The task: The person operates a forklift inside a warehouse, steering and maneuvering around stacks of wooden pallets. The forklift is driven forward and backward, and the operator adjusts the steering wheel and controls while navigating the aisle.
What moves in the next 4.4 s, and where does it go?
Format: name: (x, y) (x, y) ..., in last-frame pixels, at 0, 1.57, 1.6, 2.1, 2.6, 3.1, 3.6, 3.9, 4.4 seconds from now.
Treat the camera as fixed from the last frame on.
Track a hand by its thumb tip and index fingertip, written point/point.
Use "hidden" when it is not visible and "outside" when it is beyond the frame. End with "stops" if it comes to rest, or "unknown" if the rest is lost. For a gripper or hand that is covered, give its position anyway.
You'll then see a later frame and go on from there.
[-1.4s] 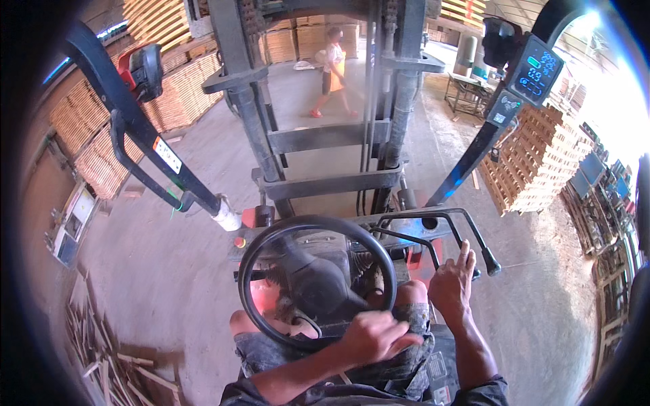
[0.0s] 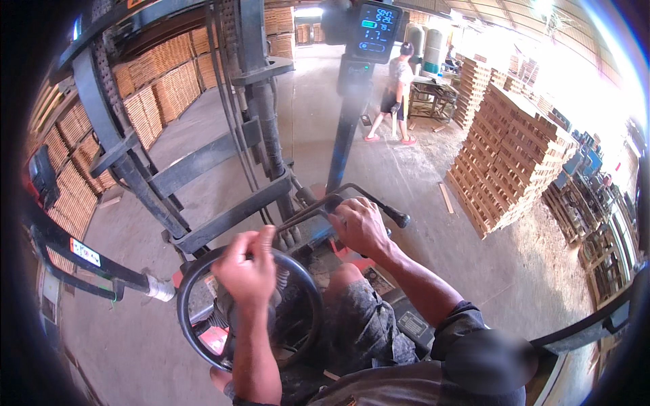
black steering wheel: (250, 309) (381, 155) (381, 159) (379, 157) (382, 156) (373, 178) (378, 173) (388, 152) (367, 176)
red forklift: (266, 249) (330, 165) (331, 165) (329, 166) (333, 166) (338, 163) (340, 163) (348, 148) (343, 143)
black hydraulic control lever: (340, 225) (371, 128) (372, 127) (366, 124) (354, 121) (350, 121) (350, 126) (354, 121) (347, 123)
black hydraulic control lever: (368, 217) (372, 118) (373, 118) (369, 115) (362, 114) (361, 116) (362, 118) (365, 115) (359, 118)
left hand: (264, 226)/(260, 239) (395, 130)/(397, 133) (411, 137)/(412, 140) (374, 110)/(371, 118) (346, 127)/(346, 140) (403, 200)/(402, 209) (406, 141)/(403, 150) (364, 113)/(360, 124) (352, 188)/(358, 194)
right hand: (334, 220)/(338, 213) (379, 135)/(373, 123) (379, 134)/(373, 122) (373, 129)/(368, 117) (361, 129)/(356, 113) (355, 126)/(349, 111) (356, 130)/(350, 113) (357, 129)/(353, 111) (352, 132)/(347, 113)

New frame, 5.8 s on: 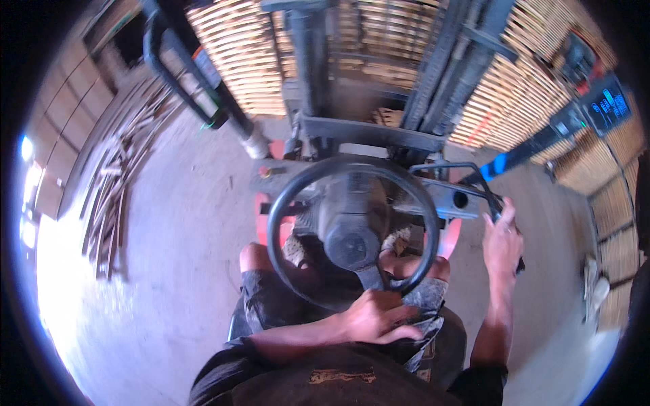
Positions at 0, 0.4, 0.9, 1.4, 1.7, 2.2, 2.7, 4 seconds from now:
black steering wheel: (352, 235) (334, 240) (338, 257) (328, 285) (303, 311) (325, 298) (354, 326) (327, 265)
red forklift: (361, 183) (346, 186) (339, 181) (339, 188) (338, 189) (344, 182) (376, 212) (374, 212)
black hydraulic control lever: (495, 207) (497, 211) (500, 208) (510, 213) (513, 215) (485, 267) hidden (480, 256)
black hydraulic control lever: (507, 223) hidden hidden hidden hidden (501, 270) hidden (470, 256)
left hand: (419, 338)/(414, 313) (284, 221)/(288, 212) (446, 179)/(419, 172) (392, 191)/(375, 195) (334, 242)/(327, 237) (267, 283)/(276, 287) (394, 352)/(372, 346) (366, 243)/(349, 246)
right hand: (490, 216)/(508, 198) (494, 223)/(512, 206) (497, 221)/(515, 206) (507, 224)/(523, 214) (507, 233)/(525, 226) (476, 278)/(496, 270) (455, 310)/(471, 300) (454, 271)/(468, 258)

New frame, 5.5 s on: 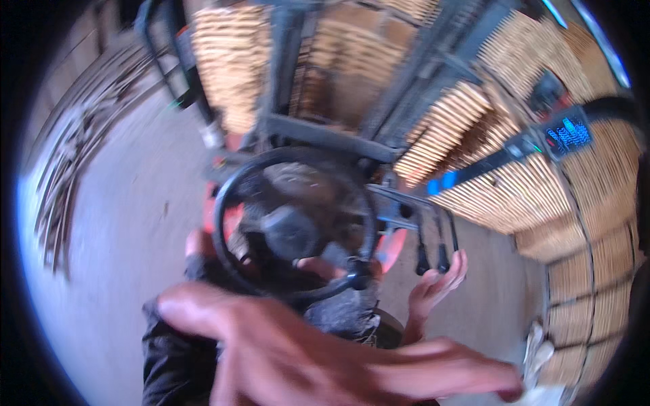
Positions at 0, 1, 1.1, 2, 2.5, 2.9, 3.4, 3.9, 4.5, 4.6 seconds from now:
black steering wheel: (294, 225) (294, 225) (294, 225) (301, 232) (306, 239) (256, 190) (267, 186) (304, 122) (275, 88) (280, 80)
red forklift: (310, 178) (310, 178) (310, 178) (303, 186) (298, 193) (295, 185) (322, 200) (367, 187) (337, 153) (336, 154)
black hydraulic control lever: (421, 256) (421, 256) (421, 256) (419, 256) (416, 271) (427, 245) (427, 221) (427, 204) (345, 112) (341, 103)
black hydraulic control lever: (443, 256) hidden hidden (438, 259) (443, 267) (459, 250) (453, 233) (449, 220) (350, 147) (333, 144)
right hand: (440, 269)/(458, 255) (450, 213)/(458, 198) (437, 232)/(451, 215) (412, 262)/(431, 245) (413, 268)/(427, 257) (417, 246)/(431, 240) (410, 258)/(419, 242) (407, 223)/(420, 211) (335, 110)/(340, 129) (330, 103)/(332, 119)

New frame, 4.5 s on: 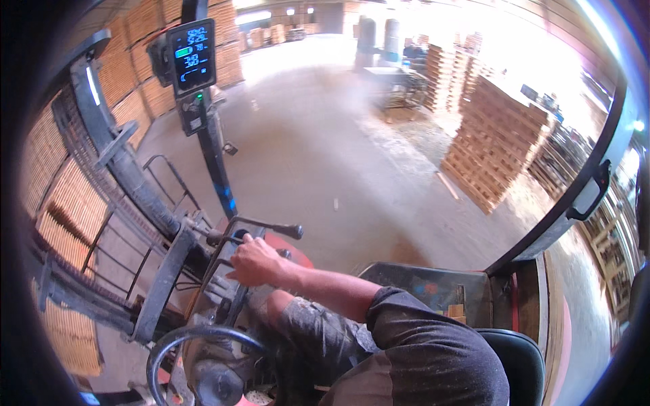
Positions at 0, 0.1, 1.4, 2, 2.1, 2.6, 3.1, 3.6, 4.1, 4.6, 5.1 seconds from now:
black steering wheel: (215, 378) (203, 381) (167, 401) (165, 394) (161, 394) (139, 377) (126, 370) (132, 349) (122, 355) (147, 361) (162, 384)
red forklift: (208, 310) (207, 315) (189, 352) (176, 342) (172, 342) (141, 318) (112, 324) (122, 297) (120, 310) (145, 330) (179, 373)
black hydraulic control lever: (236, 266) (229, 273) (198, 300) (202, 300) (200, 296) (204, 283) (195, 297) (192, 289) (190, 295) (214, 305) (214, 318)
black hydraulic control lever: (259, 251) (264, 262) (237, 299) (238, 295) (237, 291) (239, 277) (216, 288) (213, 282) (213, 290) (232, 306) (250, 319)
right hand: (234, 278)/(246, 267) (229, 286)/(241, 278) (207, 315)/(211, 310) (207, 308)/(214, 306) (206, 303)/(212, 301) (202, 289)/(214, 287) (188, 305)/(202, 301) (184, 293)/(198, 290) (189, 302)/(199, 302) (217, 311)/(224, 312) (220, 332)/(225, 329)

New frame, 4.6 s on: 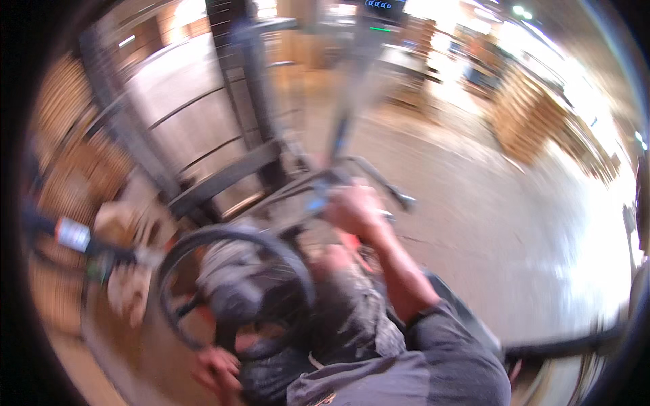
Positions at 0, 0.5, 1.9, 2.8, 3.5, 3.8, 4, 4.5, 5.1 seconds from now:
black steering wheel: (237, 294) (266, 334) (259, 290) (238, 243) (242, 248) (238, 249) (238, 253) (232, 245) (230, 240)
red forklift: (254, 228) (302, 257) (264, 239) (210, 232) (214, 226) (210, 224) (209, 224) (215, 205) (212, 200)
black hydraulic control lever: (335, 208) (339, 220) (277, 210) (268, 169) (275, 172) (270, 168) (270, 168) (263, 169) (260, 169)
black hydraulic control lever: (359, 203) (379, 222) (311, 205) (273, 154) (284, 155) (279, 153) (279, 153) (276, 153) (273, 154)
left hand: (220, 360)/(228, 364) (267, 250)/(270, 253) (340, 279)/(326, 296) (319, 215)/(308, 228) (314, 217)/(310, 228) (311, 222)/(306, 233) (310, 239)/(304, 247) (238, 284)/(251, 290) (167, 275)/(188, 283)
right hand: (341, 213)/(346, 215) (346, 236)/(349, 233) (286, 212)/(290, 214) (261, 172)/(268, 170) (265, 174)/(273, 172) (262, 173)/(271, 170) (261, 172)/(270, 170) stops

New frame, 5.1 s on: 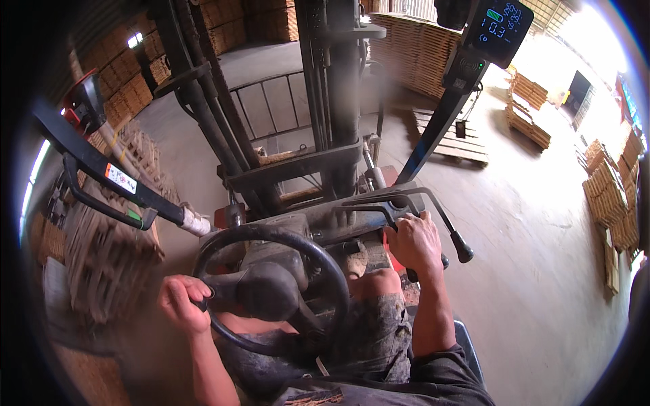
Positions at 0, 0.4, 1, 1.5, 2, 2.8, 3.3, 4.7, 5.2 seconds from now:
black steering wheel: (270, 292) (271, 290) (274, 297) (262, 302) (272, 297) (239, 285) (223, 235) (175, 78) (177, 66)
red forklift: (300, 228) (313, 238) (296, 242) (272, 246) (273, 242) (251, 229) (236, 197) (182, 79) (181, 64)
black hydraulic control lever: (396, 228) (395, 229) (402, 229) (403, 226) (399, 227) (392, 211) (366, 179) (205, 73) (198, 58)
black hydraulic control lever: (425, 229) (423, 228) (428, 224) (425, 217) (425, 218) (418, 203) (391, 168) (210, 68) (201, 54)
left hand: (170, 275)/(189, 291) (168, 288)/(188, 300) (183, 258)/(199, 276) (190, 264)/(206, 273) (223, 326)/(231, 334) (182, 243)/(191, 247) (241, 308)/(239, 308) (188, 66)/(188, 69) (184, 63)/(183, 64)
right hand: (388, 231)/(400, 233) (388, 230)/(400, 233) (393, 228)/(407, 229) (396, 224)/(408, 226) (395, 226)/(407, 227) (386, 214)/(400, 215) (357, 180)/(376, 185) (203, 73)/(207, 73) (196, 58)/(199, 58)

